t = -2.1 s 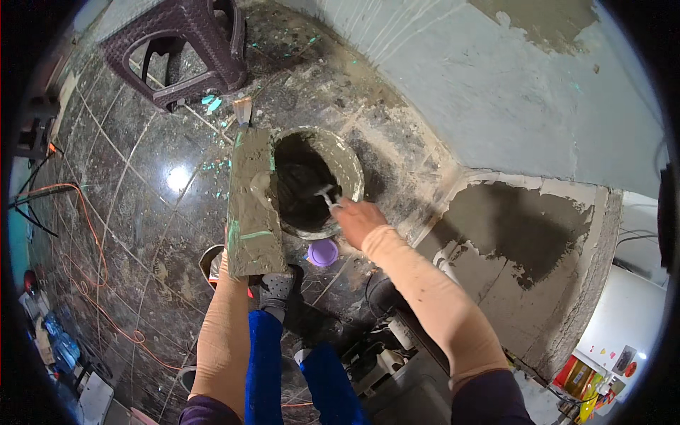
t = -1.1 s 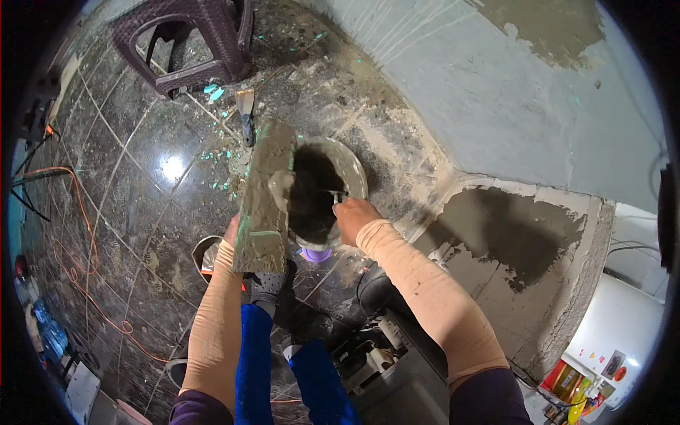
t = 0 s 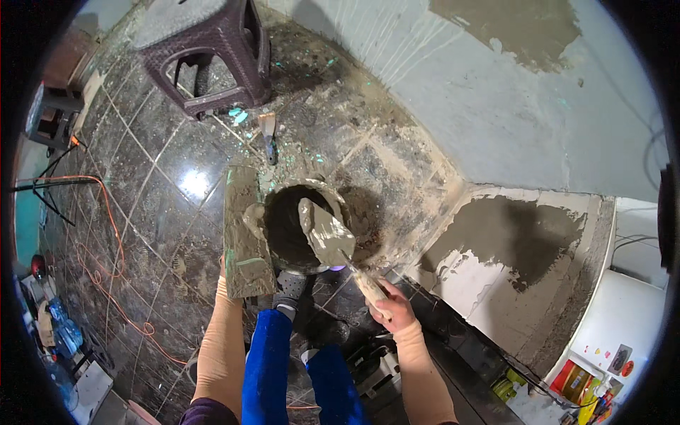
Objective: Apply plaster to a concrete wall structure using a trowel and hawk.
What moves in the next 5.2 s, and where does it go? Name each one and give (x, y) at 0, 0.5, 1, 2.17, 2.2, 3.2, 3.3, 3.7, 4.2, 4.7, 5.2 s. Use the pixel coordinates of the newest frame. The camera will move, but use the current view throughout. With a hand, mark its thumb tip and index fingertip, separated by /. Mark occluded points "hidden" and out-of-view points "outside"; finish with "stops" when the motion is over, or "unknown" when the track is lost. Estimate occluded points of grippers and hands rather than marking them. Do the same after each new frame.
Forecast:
pointed trowel with pale handle: (342, 255) (372, 238) (372, 285) (345, 291) (346, 287) (317, 243) stops
rectangular green plastering float (hawk): (245, 232) (266, 253) (245, 312) (189, 327) (188, 318) (387, 235) (395, 234) (418, 256) (420, 260) (452, 270) (486, 278)
left hand: (236, 245)/(247, 242) (261, 263)/(281, 251) (257, 341)/(310, 276) (208, 358)/(261, 312) (202, 351)/(246, 309) (362, 246)/(373, 245) (371, 245)/(384, 245) (400, 255)/(406, 254) (405, 257)/(404, 261) (438, 270)/(436, 266) (470, 279)/(466, 276)
right hand: (379, 302)/(369, 280) (380, 330)/(393, 294) (397, 357)/(405, 346) (382, 361)/(377, 348) (377, 358)/(373, 344) (600, 257)/(610, 238) (591, 263)/(604, 236) (581, 267)/(599, 239) stops

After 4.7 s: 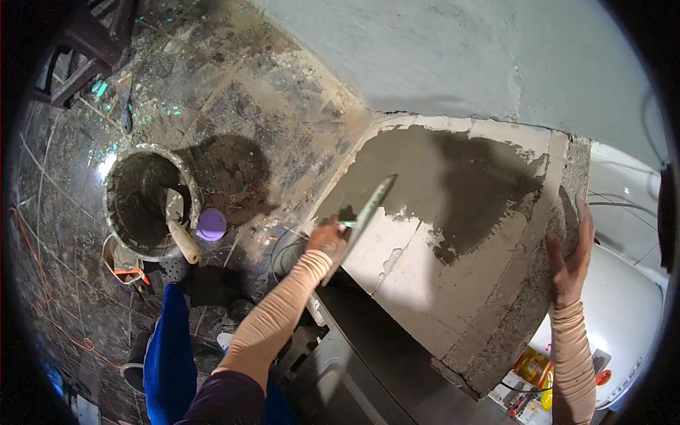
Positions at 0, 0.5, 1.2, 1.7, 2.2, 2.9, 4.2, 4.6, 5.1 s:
rectangular green plastering float (hawk): (358, 226) (399, 241) (440, 270) (385, 238) (404, 252) (415, 245) (405, 253) (474, 286) (411, 187)
left hand: (339, 228)/(336, 222) (375, 244)/(370, 239) (416, 281)/(409, 264) (364, 239)/(357, 233) (374, 262)/(374, 250) (401, 242)/(388, 239) (387, 253)/(378, 252) (451, 295)/(438, 287) (400, 167)/(384, 177)

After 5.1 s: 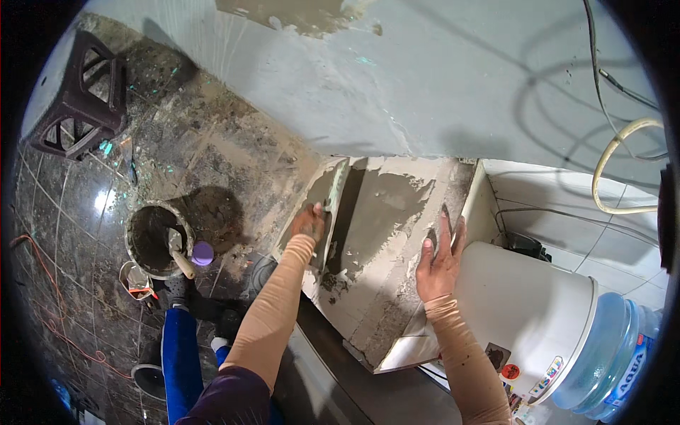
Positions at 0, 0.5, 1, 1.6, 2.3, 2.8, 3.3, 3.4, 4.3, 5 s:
round mortar bucket: (159, 240) (159, 240) (159, 240) (159, 240) (170, 236) (156, 241) (153, 238) (150, 239) (150, 238) (95, 310)
pointed trowel with pale handle: (176, 249) (176, 249) (176, 249) (173, 250) (183, 247) (174, 252) (167, 249) (164, 246) (163, 248) (78, 329)
rectangular green plastering float (hawk): (333, 218) (258, 241) (163, 300) (122, 274) (144, 261) (122, 249) (128, 253) (125, 268) (144, 277) (144, 277)
left hand: (320, 205)/(314, 212) (240, 238)/(251, 242) (145, 313)/(155, 305) (119, 295)/(112, 290) (158, 261)/(151, 266) (139, 261)/(135, 261) (135, 255)/(133, 264) (127, 267)/(129, 280) (146, 270)/(146, 261) (105, 354)/(97, 333)
right hand: (430, 241)/(445, 215) (430, 239)/(443, 213) (430, 234)/(440, 208) (185, 271)/(196, 257) (204, 280)/(214, 272) (195, 289)/(205, 275) (182, 279)/(192, 266) (181, 279)/(191, 264) (179, 277)/(189, 264) (122, 378)/(105, 349)

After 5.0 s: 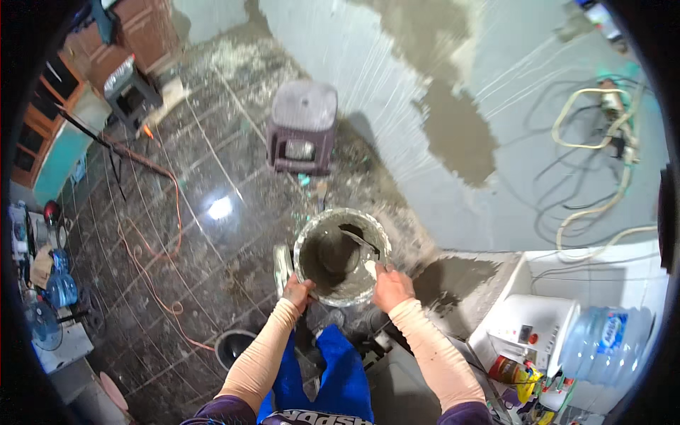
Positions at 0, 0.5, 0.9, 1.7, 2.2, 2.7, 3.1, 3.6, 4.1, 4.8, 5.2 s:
round mortar bucket: (341, 256) (435, 178) (488, 185) (503, 165) (518, 174) (528, 173) (539, 175) (538, 176) (527, 190) (552, 193) (548, 182)
pointed trowel with pale handle: (367, 250) (494, 191) (548, 230) (557, 228) (550, 223) (587, 242) (602, 248) (605, 247) (623, 252) (608, 241) (621, 217)
left hand: (314, 285)/(313, 272) (378, 223)/(379, 190) (444, 223)/(449, 180) (463, 200)/(467, 156) (493, 197)/(479, 148) (499, 198)/(501, 139) (513, 202)/(513, 122) (507, 183)/(519, 125) (496, 184)/(522, 135) (521, 212)/(542, 159) (517, 203)/(524, 151)
right hand: (380, 281)/(381, 264) (488, 261)/(497, 228) (533, 280)/(542, 252) (540, 269)/(543, 255) (530, 260)/(532, 245) (568, 277)/(571, 258) (586, 282)/(591, 256) (584, 296)/(591, 259) (599, 299)/(608, 266) (582, 275)/(585, 262) (589, 264)/(592, 251)

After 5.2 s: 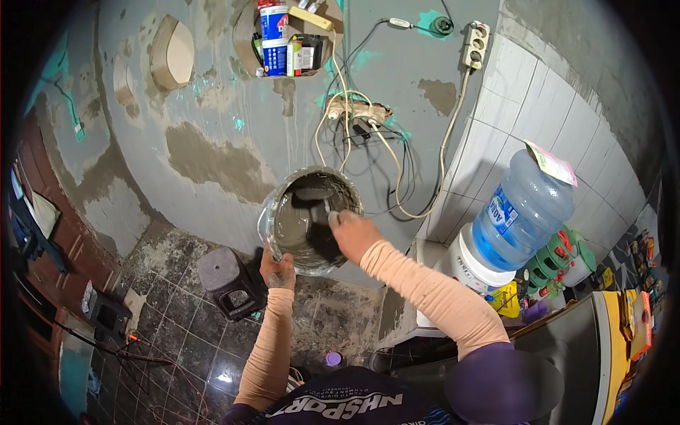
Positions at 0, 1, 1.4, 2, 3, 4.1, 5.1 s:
pointed trowel with pale handle: (324, 204) (320, 231) (322, 225) (320, 237) (331, 209) (309, 240) (323, 218)
left hand: (283, 255)/(269, 234) (274, 255)/(267, 235) (278, 256)/(269, 237) (276, 257)/(264, 235) (282, 261)/(278, 237) (266, 254)/(266, 231) (266, 250)/(265, 224)
right hand: (341, 238)/(340, 230) (341, 258)/(339, 246) (337, 251)/(335, 243) (343, 265)/(340, 255) (358, 248)/(348, 226) (355, 259)/(338, 243) (367, 251)/(352, 235)

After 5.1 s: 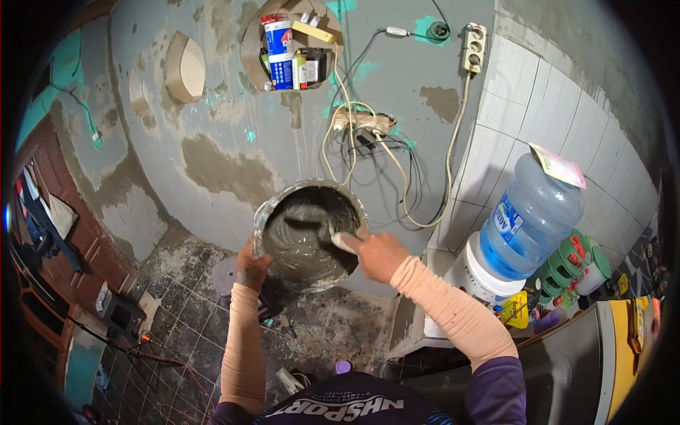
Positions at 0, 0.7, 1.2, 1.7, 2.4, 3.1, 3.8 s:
round mortar bucket: (310, 235) (305, 233) (302, 227) (300, 227) (296, 220) stops
pointed trowel with pale handle: (323, 226) (318, 249) (318, 243) (316, 221) (313, 236) (319, 200) (312, 211)
left hand: (269, 256)/(269, 232) (264, 250)/(266, 227) (261, 248)/(263, 223) (259, 249)/(260, 223) (257, 245)/(257, 218) (259, 243)/(253, 214) (261, 244)/(250, 211)
right hand: (366, 259)/(350, 243) (361, 266)/(343, 252) (357, 268)/(337, 250) (355, 257)/(338, 237) (353, 265)/(336, 243) (349, 247)/(340, 229) (342, 245)/(333, 228)

